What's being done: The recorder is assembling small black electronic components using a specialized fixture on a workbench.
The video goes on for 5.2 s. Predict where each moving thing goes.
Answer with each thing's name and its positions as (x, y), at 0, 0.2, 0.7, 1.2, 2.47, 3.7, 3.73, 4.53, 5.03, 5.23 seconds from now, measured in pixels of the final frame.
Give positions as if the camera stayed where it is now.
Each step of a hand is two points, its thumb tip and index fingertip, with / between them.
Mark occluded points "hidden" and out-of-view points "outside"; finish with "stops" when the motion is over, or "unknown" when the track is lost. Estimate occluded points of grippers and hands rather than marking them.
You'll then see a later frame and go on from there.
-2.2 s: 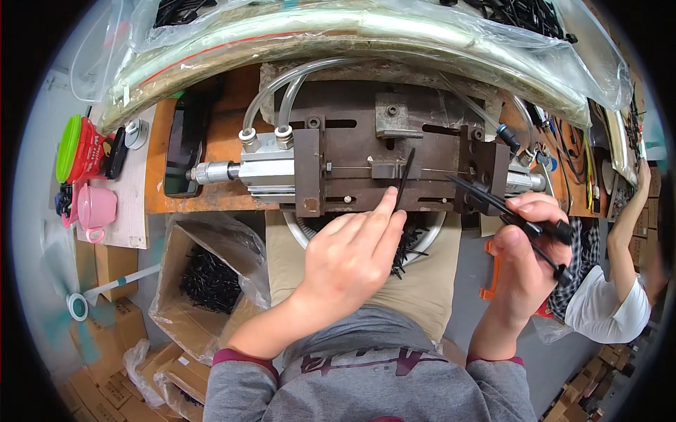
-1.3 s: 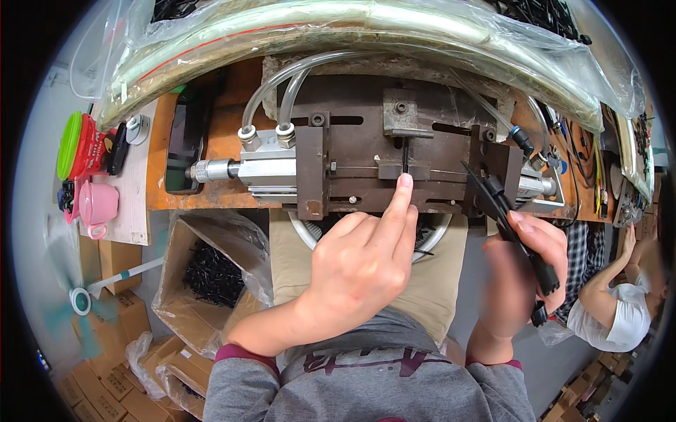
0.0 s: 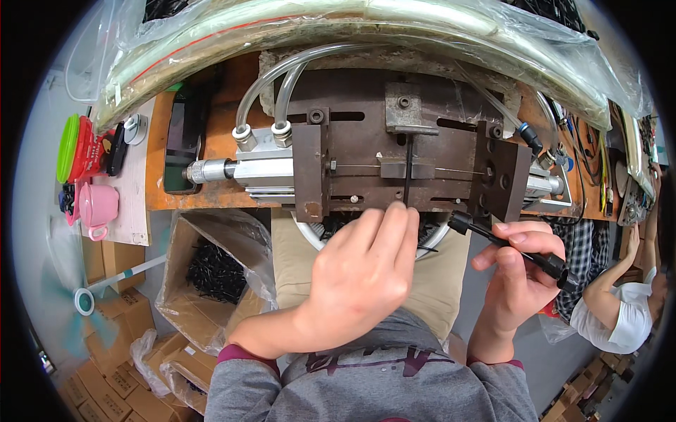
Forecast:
bunch of black stem components: (512, 247) (513, 248) (513, 242) (496, 247) (535, 246) (503, 277) (504, 277) hidden hidden hidden
black plastic stem component: (408, 172) (408, 162) (408, 160) (404, 224) hidden hidden hidden hidden hidden hidden
black plastic stem component: hidden hidden hidden hidden hidden hidden hidden (438, 202) (408, 164) (407, 179)
black plastic stem component: hidden hidden hidden hidden hidden hidden hidden (376, 315) (354, 236) (366, 246)
left hand: (393, 247)/(406, 213) (400, 232)/(404, 211) (395, 234)/(403, 213) (397, 290)/(404, 259) (397, 236)/(401, 217) (385, 243)/(393, 224) (387, 241)/(395, 222) (403, 295)/(401, 250) (353, 264)/(389, 259) (355, 268)/(389, 277)
right hand: (499, 251)/(513, 240) (505, 255)/(515, 240) (539, 237)/(525, 228) (535, 224)/(513, 232) (516, 246)/(532, 230) (459, 294)/(492, 198) (475, 315)/(501, 197) (427, 244)/(438, 226) (411, 231)/(411, 216) (405, 233)/(406, 219)

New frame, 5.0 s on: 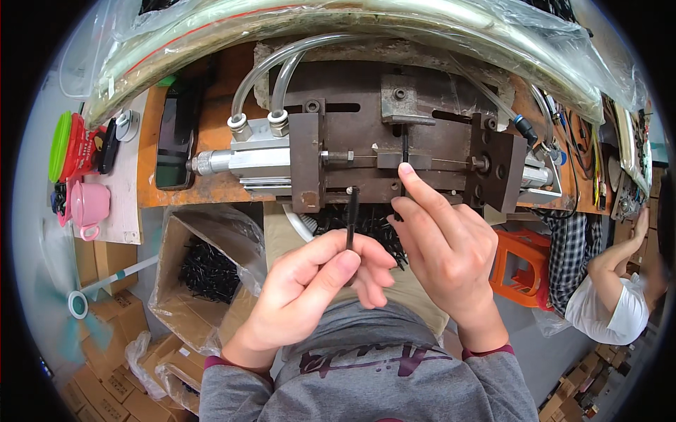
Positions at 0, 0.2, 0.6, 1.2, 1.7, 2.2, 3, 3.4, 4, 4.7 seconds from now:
black plastic stem component: (352, 227) (364, 237) (391, 249) (542, 191) (505, 219) (546, 268) (526, 259) (475, 231) (438, 241) (435, 253)
left hand: (352, 256)/(387, 250) (354, 260)/(388, 269) (386, 274)/(393, 298) unknown
right hand: (408, 223)/(408, 207) (404, 224)/(405, 209) (417, 203)/(399, 208) (575, 190)/(557, 174) (539, 218)/(524, 205) (558, 272)/(556, 257) (535, 260)/(536, 248) (488, 231)/(485, 217) (472, 196)/(447, 205) (464, 221)/(436, 224)

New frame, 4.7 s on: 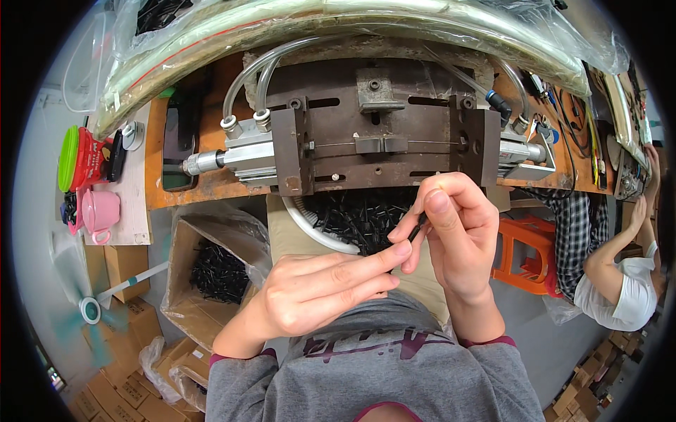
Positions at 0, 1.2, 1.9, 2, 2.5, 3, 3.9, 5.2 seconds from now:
black plastic stem component: (415, 229) (414, 223) (423, 238) (422, 239) (421, 242) (419, 241) (412, 218) (390, 149)
left hand: (379, 294)/(385, 275) (380, 284)/(386, 267) (384, 303)/(391, 286) (384, 303)/(391, 287) (384, 302)/(391, 286) (383, 304)/(389, 285) (379, 278)/(385, 254) (391, 233)/(390, 212)
right hand: (437, 195)/(413, 201) (427, 195)/(415, 198) (452, 196)/(426, 200) (452, 196)/(425, 201) (445, 210)/(421, 206) (438, 213)/(417, 209) (413, 223)/(403, 218) outside

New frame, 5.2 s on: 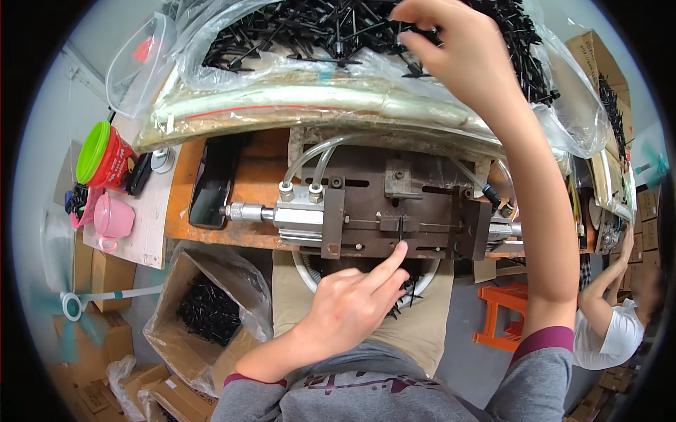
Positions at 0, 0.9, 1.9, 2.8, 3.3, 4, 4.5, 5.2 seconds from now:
black plastic stem component: hidden (398, 56) (409, 181) (398, 220) (398, 214) hidden hidden hidden
black plastic stem component: hidden hidden hidden hidden hidden (424, 265) (399, 221) (396, 243)
black plastic stem component: hidden hidden hidden hidden hidden (470, 198) (501, 211) (420, 256)
left hand: (396, 294)/(398, 277) (394, 339)/(399, 306) (400, 249)/(393, 227) (392, 285)/(394, 269) (394, 274)/(397, 260) (391, 311)/(399, 272) (389, 278)/(394, 263) (410, 312)/(418, 289)
right hand: (410, 39)/(403, 22) (421, 64)/(420, 49) (415, 209)/(393, 200) (439, 83)/(448, 67) (494, 23)/(492, 33) (458, 224)/(438, 213) (495, 243)/(478, 206) (420, 308)/(431, 281)

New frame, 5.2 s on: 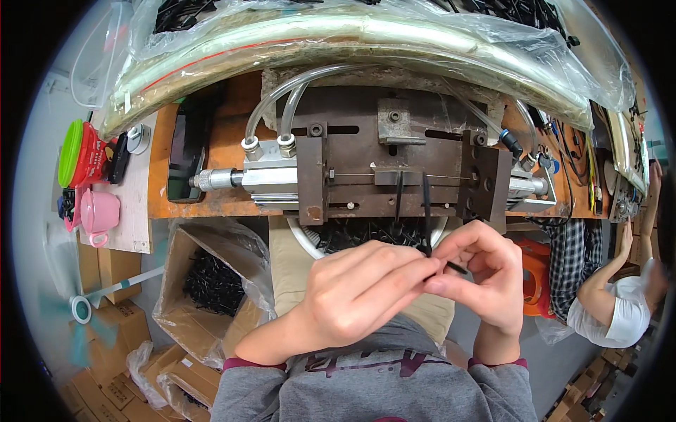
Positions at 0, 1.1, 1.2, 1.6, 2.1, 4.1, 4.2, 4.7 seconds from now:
black plastic stem component: hidden (423, 208) (398, 182) (400, 165) (401, 164) hidden hidden hidden
bunch of black stem components: hidden hidden hidden hidden outside (478, 215) (496, 219) (517, 208)
black plastic stem component: hidden hidden hidden hidden hidden (420, 267) (415, 267) (399, 172)
left hand: (417, 284)/(426, 259) (405, 276)/(413, 253) (396, 259)/(399, 234) (400, 235)/(399, 219) (403, 232)/(400, 217) (401, 335)/(396, 285) (397, 345)/(393, 296) (392, 238)/(397, 219)
right hand: (428, 281)/(442, 248) (483, 164)/(488, 118) (487, 84)/(485, 53) outside outside (475, 168)/(479, 153) (486, 163)/(492, 146) (518, 191)/(501, 180)

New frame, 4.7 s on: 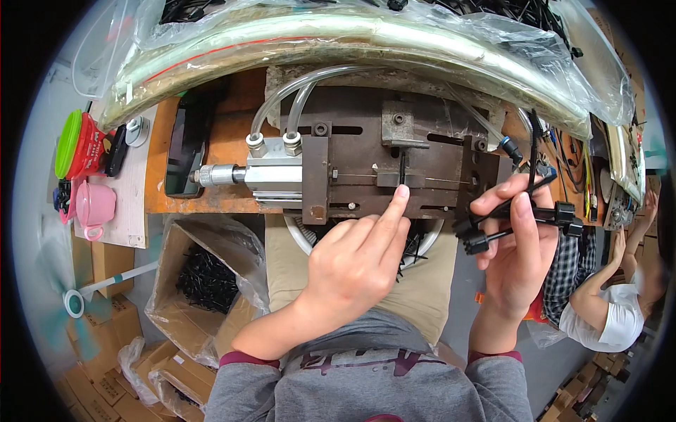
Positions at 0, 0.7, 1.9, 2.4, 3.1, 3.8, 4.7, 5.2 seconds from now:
bunch of black stem components: (518, 214) (483, 230) (497, 228) (515, 223) (504, 263) (434, 288) (489, 280) (454, 235)
black plastic stem component: (402, 174) (402, 192) hidden hidden hidden hidden hidden hidden
black plastic stem component: hidden hidden hidden (413, 211) (402, 169) hidden hidden hidden
left hand: (392, 240)/(398, 221) (420, 294)/(448, 276) (417, 285)/(442, 259) (397, 279)/(408, 256) (391, 240)/(397, 219) (420, 325)/(418, 253) (393, 242)/(397, 222) (417, 289)/(428, 262)
right hand: (519, 197)/(503, 187) (472, 219)/(451, 231) (484, 221)/(471, 226) (506, 215)/(486, 208) (479, 231)/(466, 207) (423, 242)/(430, 206) (482, 222)/(484, 198) (458, 218)/(465, 188)

